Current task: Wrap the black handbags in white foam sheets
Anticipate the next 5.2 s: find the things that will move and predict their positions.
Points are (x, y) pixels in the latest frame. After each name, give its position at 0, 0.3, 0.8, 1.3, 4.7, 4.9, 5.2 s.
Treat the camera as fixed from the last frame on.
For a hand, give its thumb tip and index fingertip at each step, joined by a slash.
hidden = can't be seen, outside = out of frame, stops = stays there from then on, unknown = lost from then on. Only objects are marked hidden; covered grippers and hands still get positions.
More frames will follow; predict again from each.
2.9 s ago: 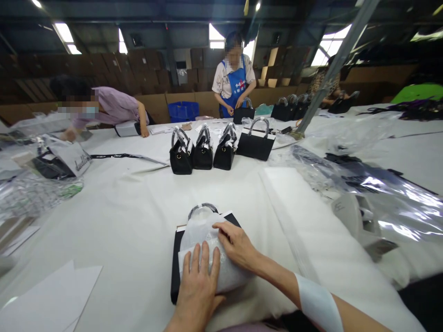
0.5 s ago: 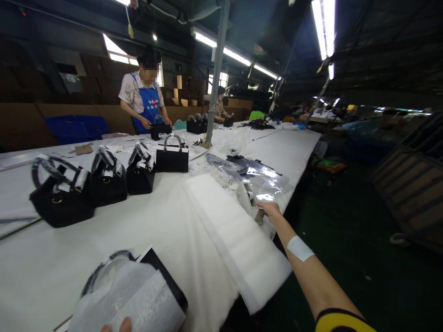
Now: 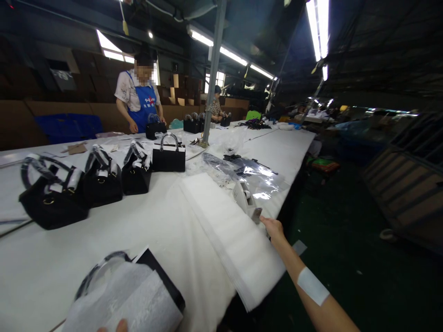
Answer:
white foam sheet: hidden hidden (120, 321) (121, 322) (119, 317) (115, 324) (112, 330)

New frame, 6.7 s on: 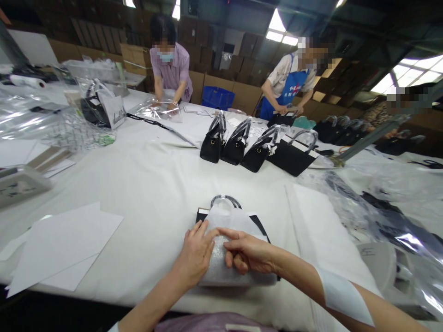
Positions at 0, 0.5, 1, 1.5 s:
white foam sheet: (232, 256) (238, 252) stops
left hand: (211, 243)/(217, 233) (216, 256)/(219, 238) stops
right hand: (224, 245)/(214, 231) (234, 227)/(214, 231) (231, 205)/(224, 198) (208, 220)/(210, 199)

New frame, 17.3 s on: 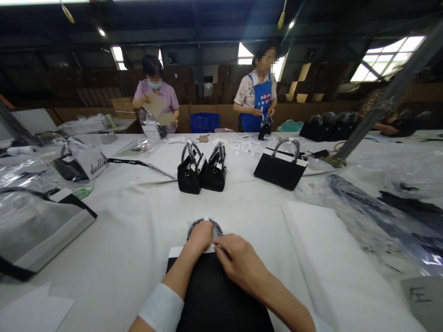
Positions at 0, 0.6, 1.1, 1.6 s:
black handbag: (218, 293) (210, 284) stops
white foam sheet: (210, 240) (212, 229) (206, 235) (205, 241)
left hand: (215, 233)/(212, 233) (221, 236)/(223, 237) (195, 240)/(199, 228) (187, 255)/(191, 259)
right hand: (220, 243)/(215, 242) (210, 263)/(203, 253) (212, 261)/(206, 255) (218, 240)/(213, 245)

